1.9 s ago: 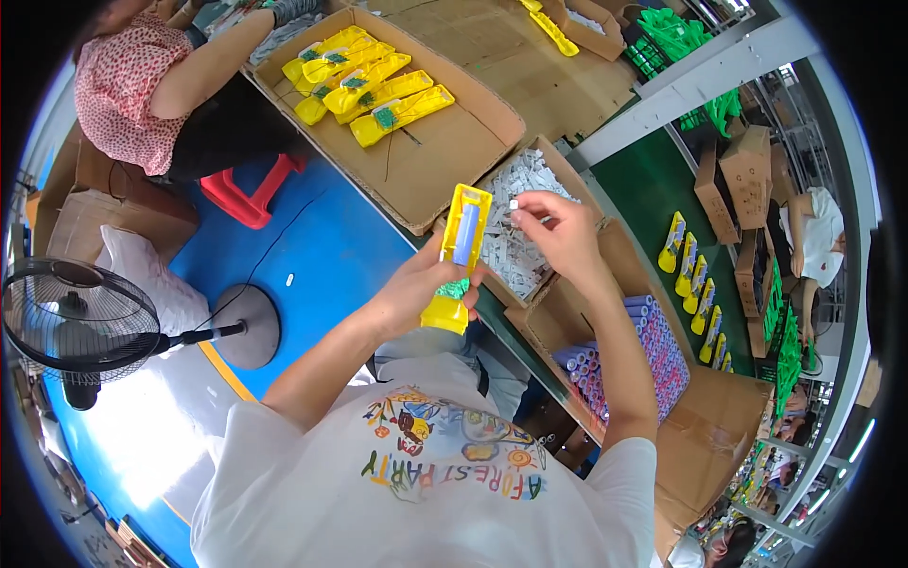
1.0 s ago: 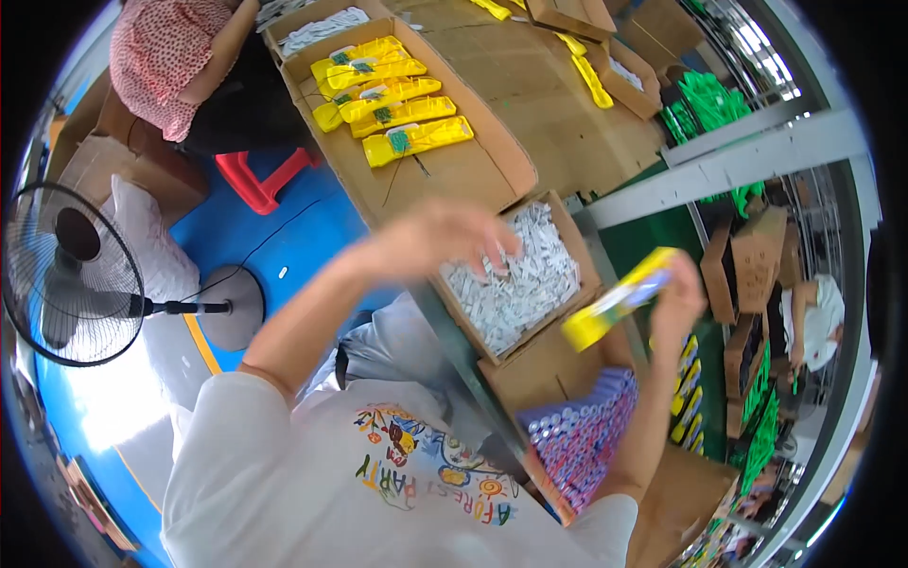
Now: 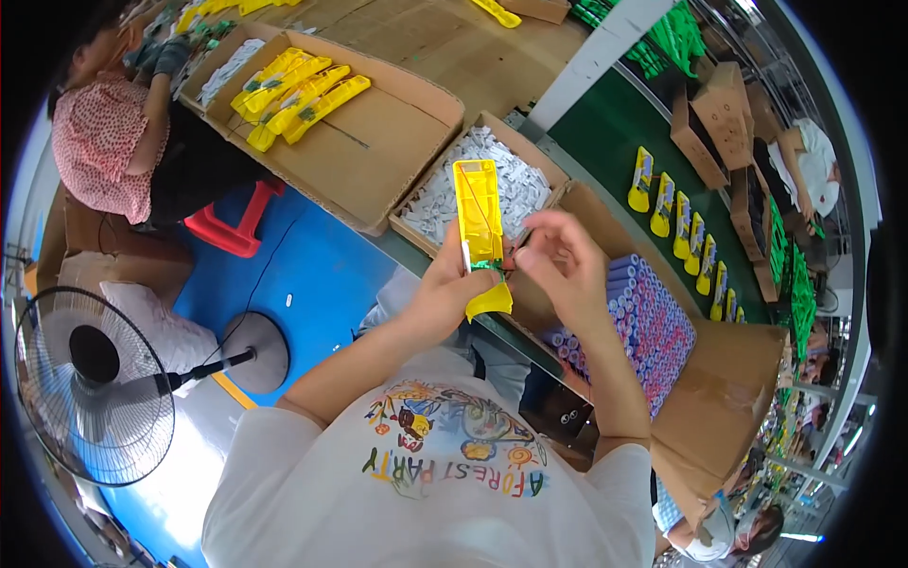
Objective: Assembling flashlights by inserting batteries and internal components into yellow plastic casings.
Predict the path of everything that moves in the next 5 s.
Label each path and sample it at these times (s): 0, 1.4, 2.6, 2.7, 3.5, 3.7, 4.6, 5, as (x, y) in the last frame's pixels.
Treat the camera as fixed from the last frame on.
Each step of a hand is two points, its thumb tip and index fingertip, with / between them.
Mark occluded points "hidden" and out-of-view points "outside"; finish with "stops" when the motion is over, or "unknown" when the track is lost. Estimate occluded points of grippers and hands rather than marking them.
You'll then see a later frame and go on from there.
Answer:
yellow flashlight casing: (482, 237) (491, 292) (409, 251) (416, 252) (444, 254) (452, 253) (655, 166) (646, 180)
purple battery: hidden (503, 270) (413, 225) (422, 227) (457, 238) (462, 239) (663, 157) (660, 162)
left hand: (496, 276)/(493, 220) (499, 303)/(512, 265) (416, 262)/(427, 216) (420, 261)/(436, 221) (452, 256)/(461, 241) (457, 259)/(466, 240) (303, 86)/(292, 78) (312, 101)/(297, 70)
right hand: (523, 252)/(522, 247) (513, 334)/(496, 307) (481, 201)/(478, 191) (483, 198)/(485, 192) (473, 205)/(481, 172) (481, 219)/(485, 180) (672, 142)/(670, 140) (639, 161)/(632, 150)

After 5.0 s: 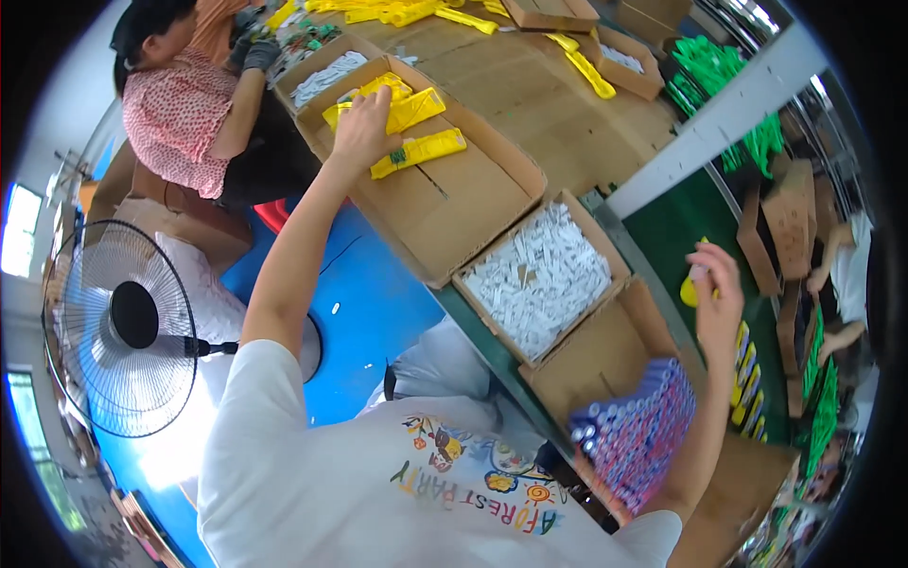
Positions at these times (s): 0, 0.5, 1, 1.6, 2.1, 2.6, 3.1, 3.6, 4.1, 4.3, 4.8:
yellow flashlight casing: (397, 116) (537, 312) (556, 343) (550, 373) (461, 285) (464, 314) (464, 318) (476, 326) (485, 324) (489, 325) (715, 260)
purple battery: (720, 266) (711, 287) stops
purple battery: hidden hidden hidden (575, 370) (469, 261) (471, 292) (472, 296) (486, 306) (497, 312) (500, 317) (728, 253)
small white plastic piece: hidden hidden hidden hidden hidden hidden hidden (535, 275) (517, 287) (520, 282) hidden
left hand: (402, 136)/(392, 100) (545, 313)/(559, 305) (553, 355)/(569, 324) (541, 386)/(569, 360) (465, 300)/(481, 277) (466, 320)/(480, 296) (460, 325)/(485, 295) (480, 319)/(496, 305) (494, 332)/(499, 310) (496, 336)/(505, 312) (368, 165)/(386, 134)
right hand: (699, 271)/(696, 259) (553, 369)/(543, 361) (550, 373)/(559, 376) (580, 406)/(580, 377) (533, 298)/(531, 287) (529, 284)/(533, 276) (539, 292)/(541, 283) (540, 284)/(539, 282) (524, 297)/(532, 284) (528, 280)/(542, 263) (745, 238)/(744, 235)

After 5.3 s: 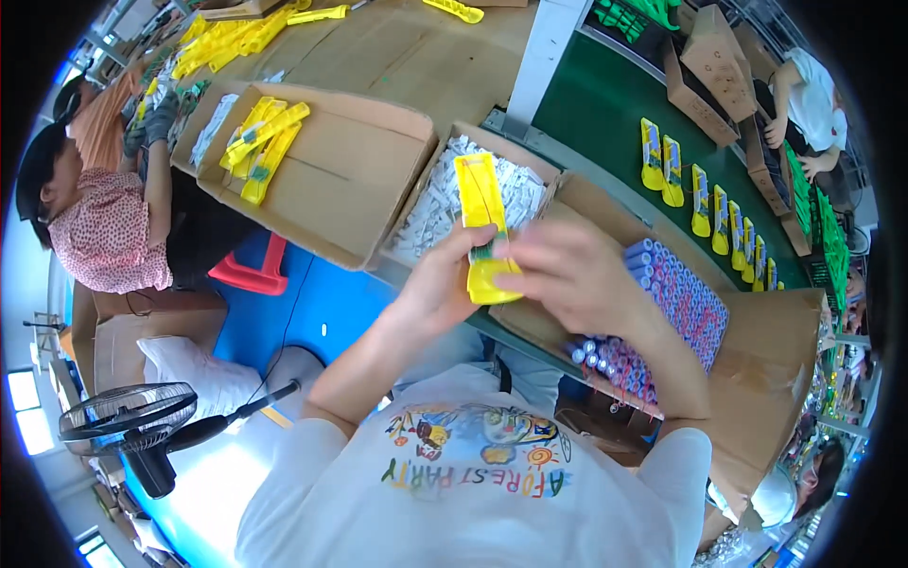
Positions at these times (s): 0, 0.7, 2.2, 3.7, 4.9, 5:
yellow flashlight casing: (485, 229) (488, 282) (509, 309) (424, 283) (614, 156) (662, 130)
yellow flashlight casing: (271, 162) (271, 162) (271, 162) (271, 162) (271, 162) (292, 163)
purple battery: hidden hidden (520, 298) (421, 262) (621, 138) (671, 115)
left hand: (503, 240)/(508, 221) (498, 298)/(499, 263) (515, 333)/(521, 288) (439, 299)/(434, 251) (367, 183)/(372, 167) (293, 166)/(285, 149)
right hand: (543, 261)/(522, 238) (591, 304)/(602, 290) (507, 289)/(537, 288) (487, 232)/(484, 219) (635, 119)/(620, 106) (680, 104)/(675, 93)

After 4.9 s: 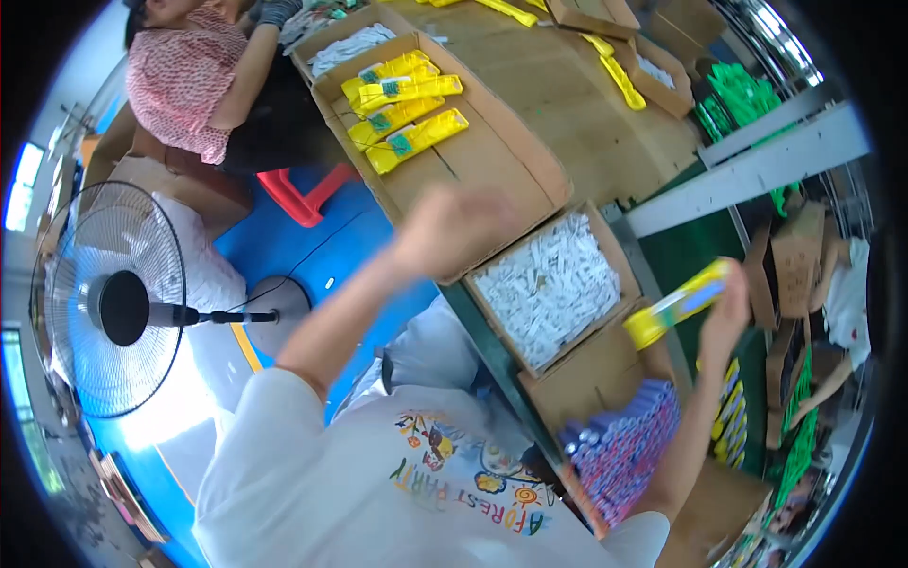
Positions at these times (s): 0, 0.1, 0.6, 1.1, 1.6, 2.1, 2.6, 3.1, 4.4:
yellow flashlight casing: (681, 302) (721, 291) (704, 339) stops
yellow flashlight casing: (417, 139) (420, 140) (559, 306) (540, 367) (558, 385) (567, 393) (543, 419) (509, 377) (631, 332)
purple battery: (698, 297) (736, 285) (708, 322) (708, 322) (708, 322) (708, 322) (708, 322) (708, 322) hidden
purple battery: hidden hidden hidden hidden hidden hidden (618, 406) (535, 353) (656, 322)
left hand: (491, 214)/(499, 199) (414, 140)/(415, 120) (562, 268)/(582, 283) (540, 350)/(557, 323) (536, 386)/(558, 345) (548, 399)/(569, 370) (541, 421)/(566, 397) (514, 384)/(540, 353) (521, 290)/(539, 267)
right hand: (715, 285)/(710, 268) (747, 279)/(748, 268) (567, 349)/(574, 323) (546, 382)/(551, 376) (551, 387)/(567, 387) (578, 435)/(594, 418) (609, 414)/(621, 401) (535, 394)/(526, 372) (690, 297)/(683, 278)

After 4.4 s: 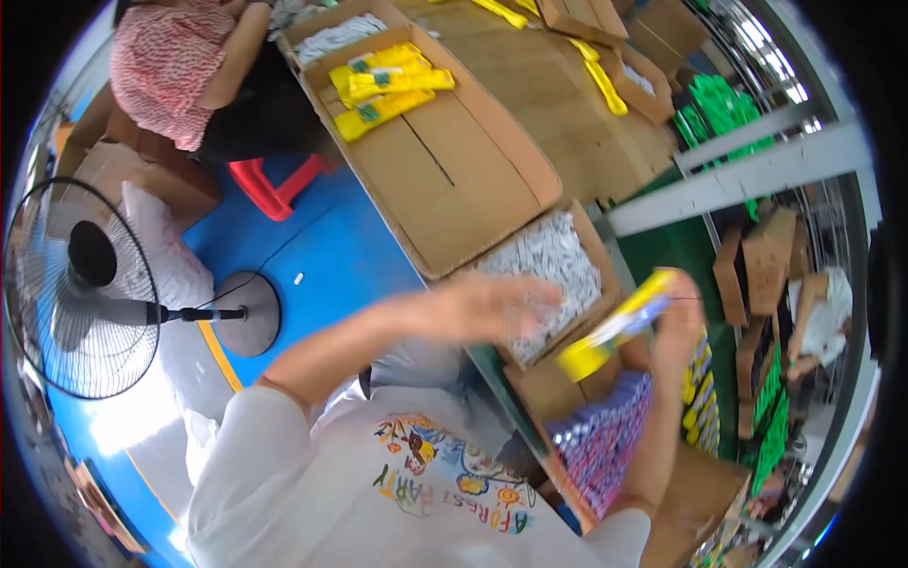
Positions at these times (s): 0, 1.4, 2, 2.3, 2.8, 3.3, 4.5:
yellow flashlight casing: (619, 324) (699, 331) stops
yellow flashlight casing: (384, 114) (524, 321) (530, 353) (540, 362) (544, 390) (515, 361) (504, 351)
purple battery: (643, 314) (700, 318) stops
purple battery: hidden hidden hidden hidden (592, 403) (532, 339) (508, 336)
left hand: (520, 280)/(534, 257) (547, 306)/(552, 303) (528, 362)/(547, 332) (534, 360)/(546, 337) (522, 406)/(549, 374) (500, 375)/(532, 331) (510, 361)/(523, 338)
right hand: (674, 291)/(667, 273) (551, 368)/(557, 349) (549, 373)/(553, 377) (541, 382)/(547, 382) (592, 416)/(607, 402) (523, 392)/(515, 363) (551, 310)/(555, 305)

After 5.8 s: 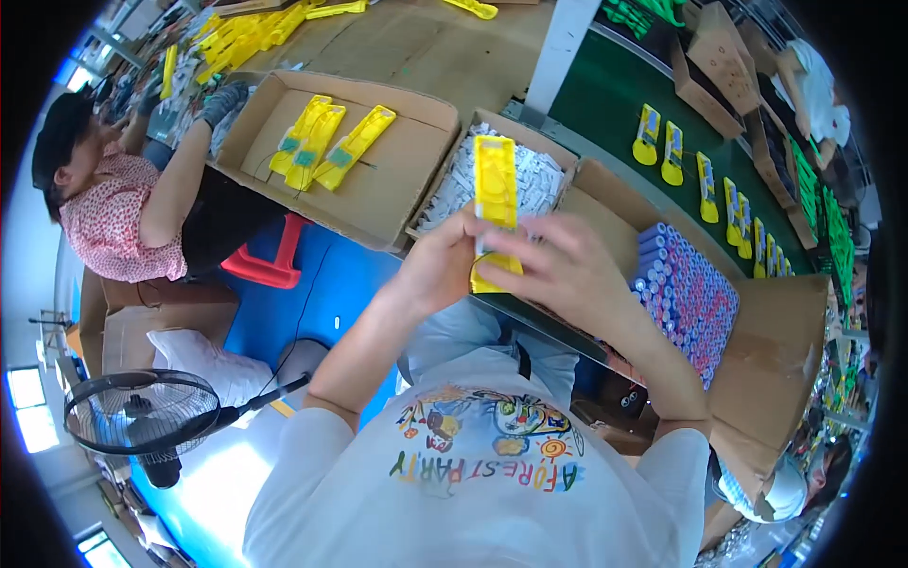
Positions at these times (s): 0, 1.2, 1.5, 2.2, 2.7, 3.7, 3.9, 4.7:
yellow flashlight casing: (495, 214) (540, 253) (546, 272) (555, 282) (535, 277) (479, 248) (487, 253) (507, 266)
purple battery: hidden hidden hidden (651, 245) (541, 252) (471, 228) (484, 232) (513, 248)
small white plastic piece: hidden hidden hidden hidden hidden (514, 228) (501, 200) (517, 205)
left hand: (480, 229)/(507, 208) (538, 270)/(548, 233) (556, 287)/(560, 253) (549, 299)/(556, 263) (536, 292)/(542, 257) (471, 231)/(478, 221) (497, 250)/(494, 239) (522, 273)/(520, 234)
right hand: (531, 270)/(500, 257) (545, 272)/(548, 268) (557, 301)/(567, 303) (639, 276)/(651, 267) (559, 299)/(541, 275) (518, 234)/(531, 236) (509, 200)/(517, 210) (526, 208)/(529, 211)

